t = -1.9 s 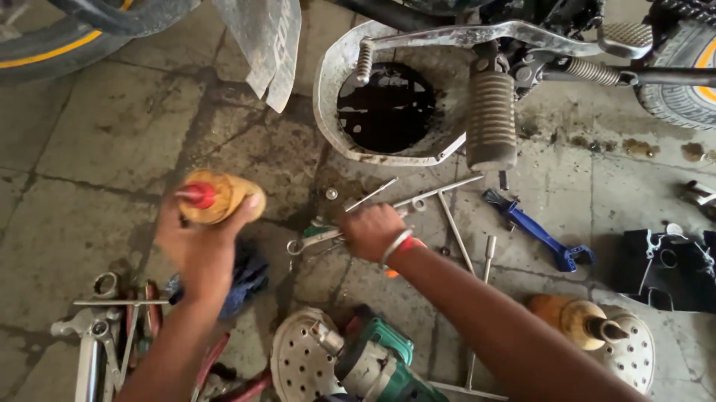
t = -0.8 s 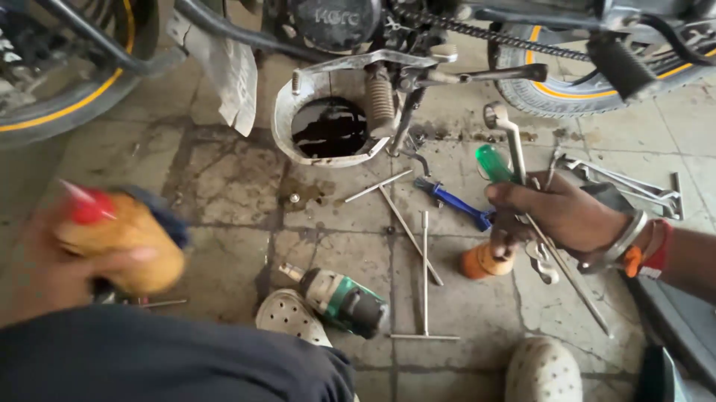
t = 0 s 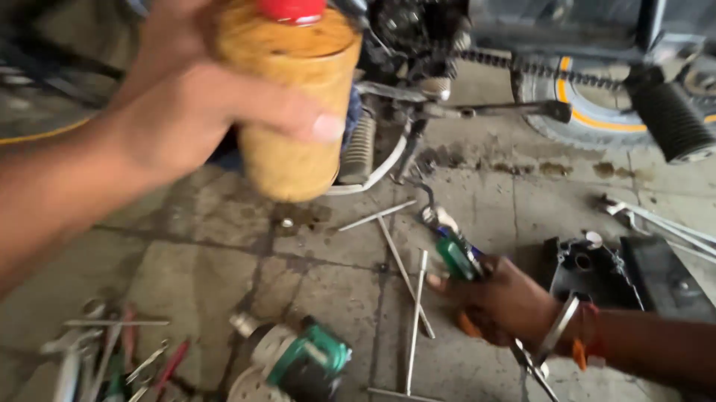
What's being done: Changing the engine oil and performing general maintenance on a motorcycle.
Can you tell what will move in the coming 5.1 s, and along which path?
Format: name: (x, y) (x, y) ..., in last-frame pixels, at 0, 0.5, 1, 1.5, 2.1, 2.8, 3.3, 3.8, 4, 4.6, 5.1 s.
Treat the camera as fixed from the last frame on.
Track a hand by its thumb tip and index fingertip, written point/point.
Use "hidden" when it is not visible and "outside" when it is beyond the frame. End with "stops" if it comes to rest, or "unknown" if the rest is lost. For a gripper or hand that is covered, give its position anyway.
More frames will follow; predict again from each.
yellow squeeze bottle with red nozzle: (289, 95) (248, 83) outside hidden hidden hidden outside outside outside outside outside
dark blue rag: (349, 117) (324, 33) hidden hidden hidden hidden hidden hidden hidden outside outside
bunch of spanners with green screwdriver: (475, 274) (477, 300) (439, 390) (504, 364) (192, 206) (134, 65) (178, 9) outside outside outside outside
small metal stool: hidden hidden outside (545, 400) (179, 295) (81, 175) (157, 95) outside outside outside outside
left hand: (315, 130)/(313, 55) (311, 144)/(267, 57) outside unknown
right hand: (432, 279)/(478, 306) (449, 323)/(482, 339) outside/(454, 395) outside/(532, 398) (127, 359)/(206, 271) (50, 158)/(121, 123) (147, 63)/(180, 50) outside outside outside outside

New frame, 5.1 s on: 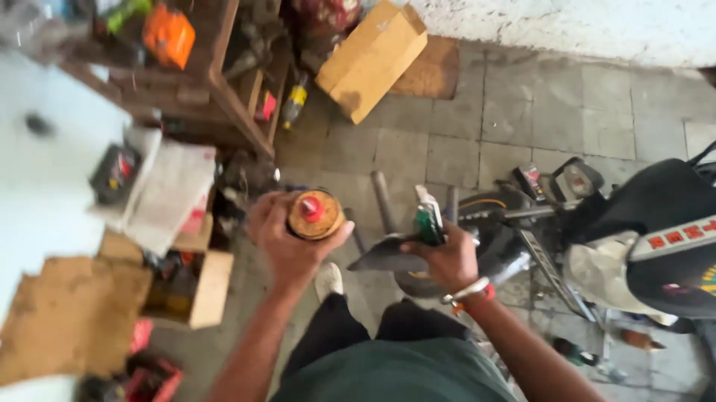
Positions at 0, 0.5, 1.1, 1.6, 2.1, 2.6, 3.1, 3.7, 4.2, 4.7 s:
yellow squeeze bottle with red nozzle: (315, 216) (530, 194) (714, 354) outside outside outside outside outside outside outside
dark blue rag: (289, 191) (465, 241) outside outside outside outside outside outside outside outside
bunch of spanners with green screwdriver: (430, 220) (623, 291) outside outside outside outside outside outside (589, 383) (553, 350)
small metal stool: (394, 248) (535, 279) outside outside outside outside outside outside hidden hidden
left hand: (347, 225)/(308, 201) (559, 226)/(540, 177) (703, 395)/outside outside outside outside outside outside outside outside
right hand: (405, 249)/(418, 239) (552, 289)/(570, 291) outside outside outside outside outside outside unknown

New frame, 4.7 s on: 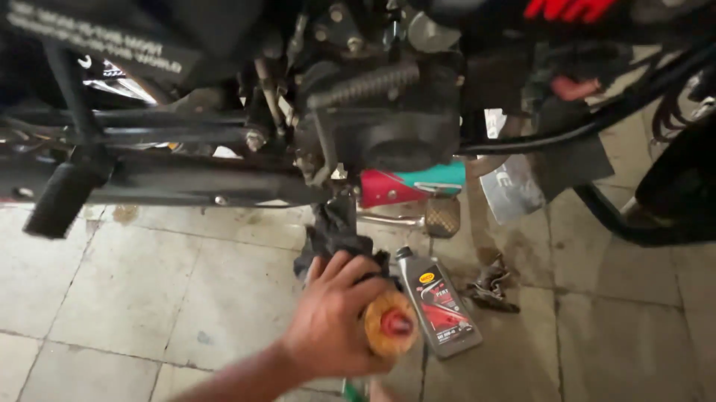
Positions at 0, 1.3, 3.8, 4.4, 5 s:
yellow squeeze bottle with red nozzle: (390, 324) (363, 297) (393, 307) stops
dark blue rag: (336, 246) (307, 314) (340, 335) (370, 337) (370, 337)
bunch of spanners with green screwdriver: (355, 391) (398, 294) (422, 292) stops
kick-start lever: (364, 86) (364, 86) (364, 86) (364, 86) (408, 26)
left hand: (386, 354)/(390, 289) (356, 357)/(347, 301) (335, 349)/(327, 356) (410, 280)/(410, 240) (565, 94)/(490, 35)
right hand: outside/(367, 389) (415, 348)/(417, 332) (536, 369)/(533, 362) (545, 283)/(539, 287) (518, 256)/(514, 263)

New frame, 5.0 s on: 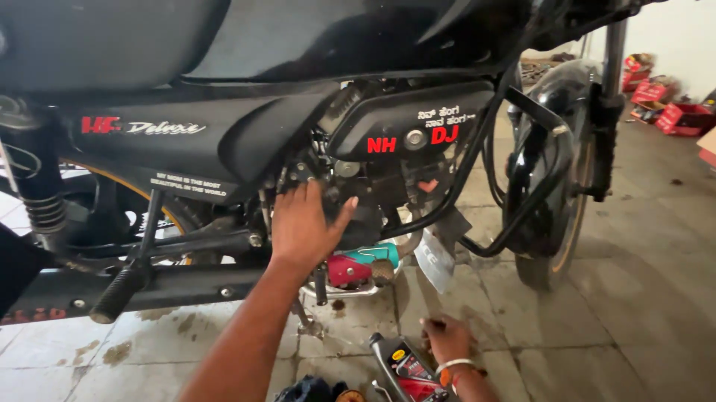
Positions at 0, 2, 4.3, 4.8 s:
right hand: (423, 319)/(424, 326) outside/(409, 389) outside/(405, 400) (393, 388)/(397, 397)

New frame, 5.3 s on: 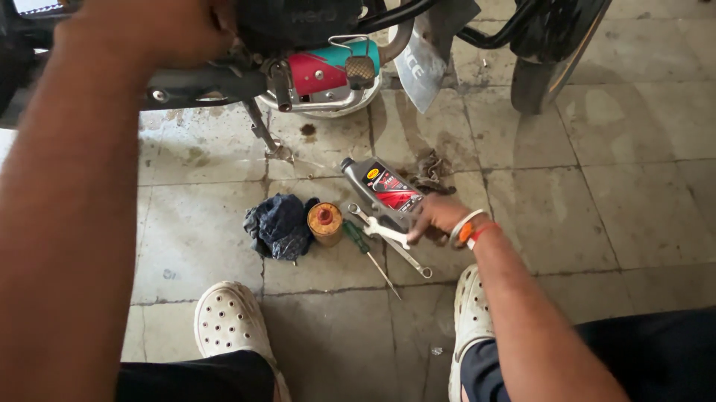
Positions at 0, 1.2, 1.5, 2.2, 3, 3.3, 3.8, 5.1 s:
open-ended steel spanner: (389, 233) outside outside outside outside outside outside outside
right hand: (412, 236)/(415, 236) outside outside outside outside outside outside outside

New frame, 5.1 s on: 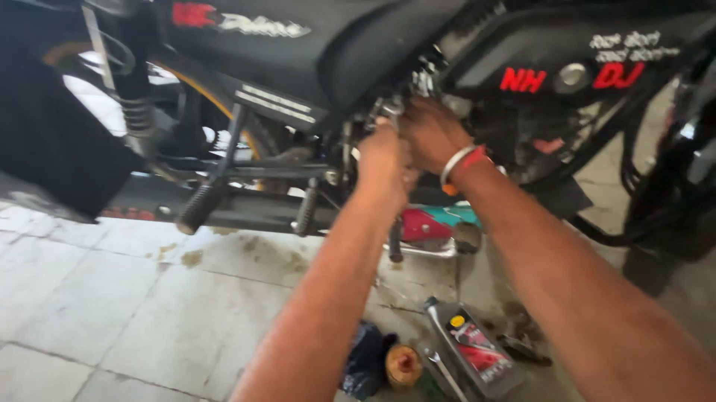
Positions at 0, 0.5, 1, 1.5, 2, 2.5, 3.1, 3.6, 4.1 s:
open-ended steel spanner: (393, 112) (378, 120) hidden hidden hidden hidden hidden hidden hidden
small steel spanner: hidden (374, 187) (350, 139) (347, 132) (335, 137) stops
left hand: (375, 125)/(396, 143) (366, 134)/(383, 146) (355, 124)/(371, 132) (356, 113)/(357, 113) (354, 121)/(356, 130) (357, 120)/(360, 127) (361, 120)/(360, 129) (360, 124)/(359, 131) (357, 125)/(353, 135)
right hand: (399, 141)/(396, 129) (387, 131)/(394, 128) (381, 117)/(389, 110) (366, 109)/(373, 104) (364, 114)/(372, 103) (375, 110)/(376, 97) (373, 111)/(378, 99) (369, 115)/(374, 102) (359, 120)/(371, 110)

